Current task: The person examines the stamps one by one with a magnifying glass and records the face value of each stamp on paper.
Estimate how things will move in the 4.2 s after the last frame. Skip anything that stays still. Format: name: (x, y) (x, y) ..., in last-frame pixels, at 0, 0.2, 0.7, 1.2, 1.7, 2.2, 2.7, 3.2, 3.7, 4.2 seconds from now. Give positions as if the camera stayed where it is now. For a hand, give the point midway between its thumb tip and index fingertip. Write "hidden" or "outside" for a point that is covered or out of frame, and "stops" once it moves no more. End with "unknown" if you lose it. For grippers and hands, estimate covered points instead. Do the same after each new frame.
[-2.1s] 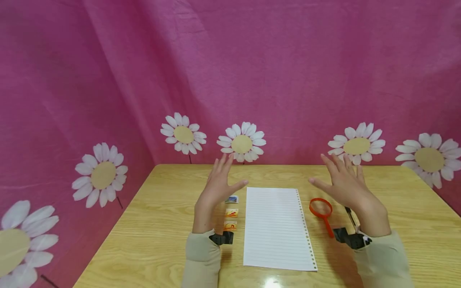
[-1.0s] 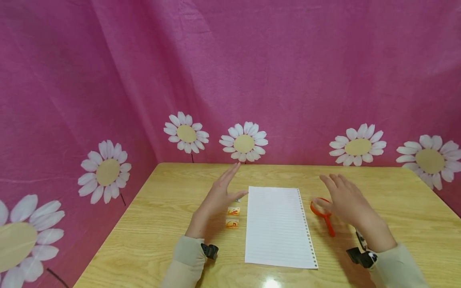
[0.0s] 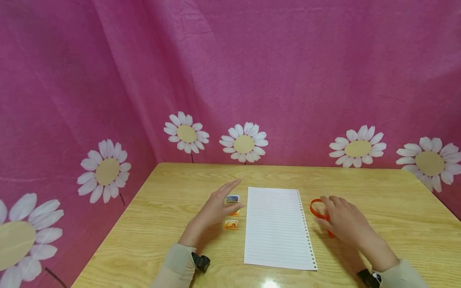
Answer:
left hand: (245, 191) (244, 193) (240, 201) (237, 208) (234, 217) (234, 221) stops
right hand: (317, 206) (317, 209) (322, 218) (323, 221) (322, 223) (323, 224) (324, 224) (327, 224) stops

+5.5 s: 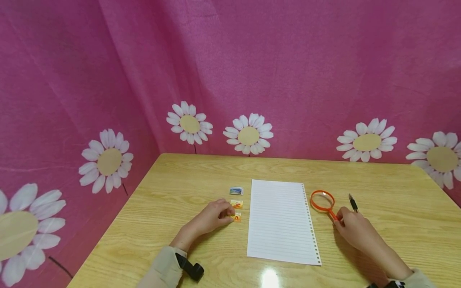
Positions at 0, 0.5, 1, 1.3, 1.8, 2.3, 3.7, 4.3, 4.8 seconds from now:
orange magnifying glass: (328, 209) (326, 210) (324, 209) (323, 210) (318, 210) (313, 212) (298, 216) (290, 216) (279, 218)
right hand: (334, 218) (334, 219) (333, 219) (331, 219) (326, 220) (322, 221) (309, 224) (300, 224) (290, 225)

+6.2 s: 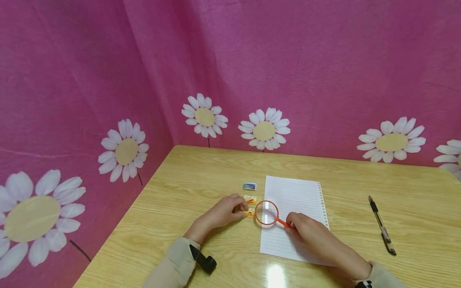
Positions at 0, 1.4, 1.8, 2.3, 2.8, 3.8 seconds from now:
orange magnifying glass: (275, 218) (266, 218) stops

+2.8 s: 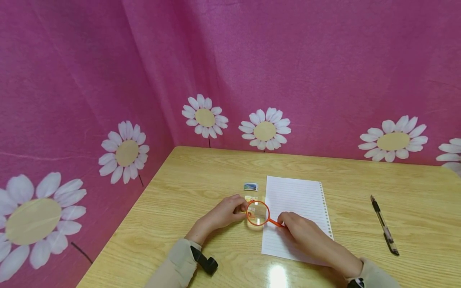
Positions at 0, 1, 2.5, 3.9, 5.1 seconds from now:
orange magnifying glass: (267, 218) (268, 219) (278, 218) (296, 217) (309, 218)
right hand: (282, 223) (283, 223) (292, 224) (309, 225) (320, 226)

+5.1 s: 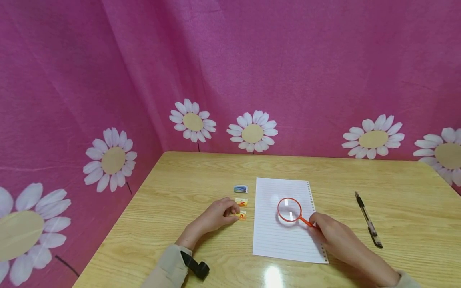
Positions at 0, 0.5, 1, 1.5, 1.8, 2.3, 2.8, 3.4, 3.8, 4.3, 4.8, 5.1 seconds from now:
orange magnifying glass: (297, 216) (302, 216) (310, 216) (316, 215) (318, 215) (324, 214) (329, 214) (336, 215) (337, 215) (339, 213) (339, 210) (339, 209)
right hand: (308, 224) (313, 225) (320, 225) (326, 224) (329, 224) (334, 224) (339, 223) (345, 224) (346, 224) (347, 224) (345, 220) (345, 219)

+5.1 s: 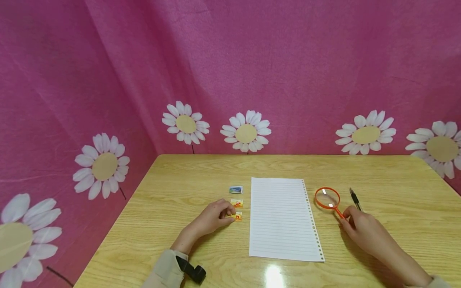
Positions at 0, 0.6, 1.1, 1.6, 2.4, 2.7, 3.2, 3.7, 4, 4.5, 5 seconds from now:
left hand: (237, 214) (237, 214) (237, 214) (237, 214) (237, 214) (236, 214) (237, 214) (239, 214) (241, 216) (246, 221) (249, 225)
right hand: (339, 216) (339, 217) (339, 219) (339, 220) (338, 224) (337, 225) (333, 222) (335, 218) (337, 214) (344, 205) (347, 202)

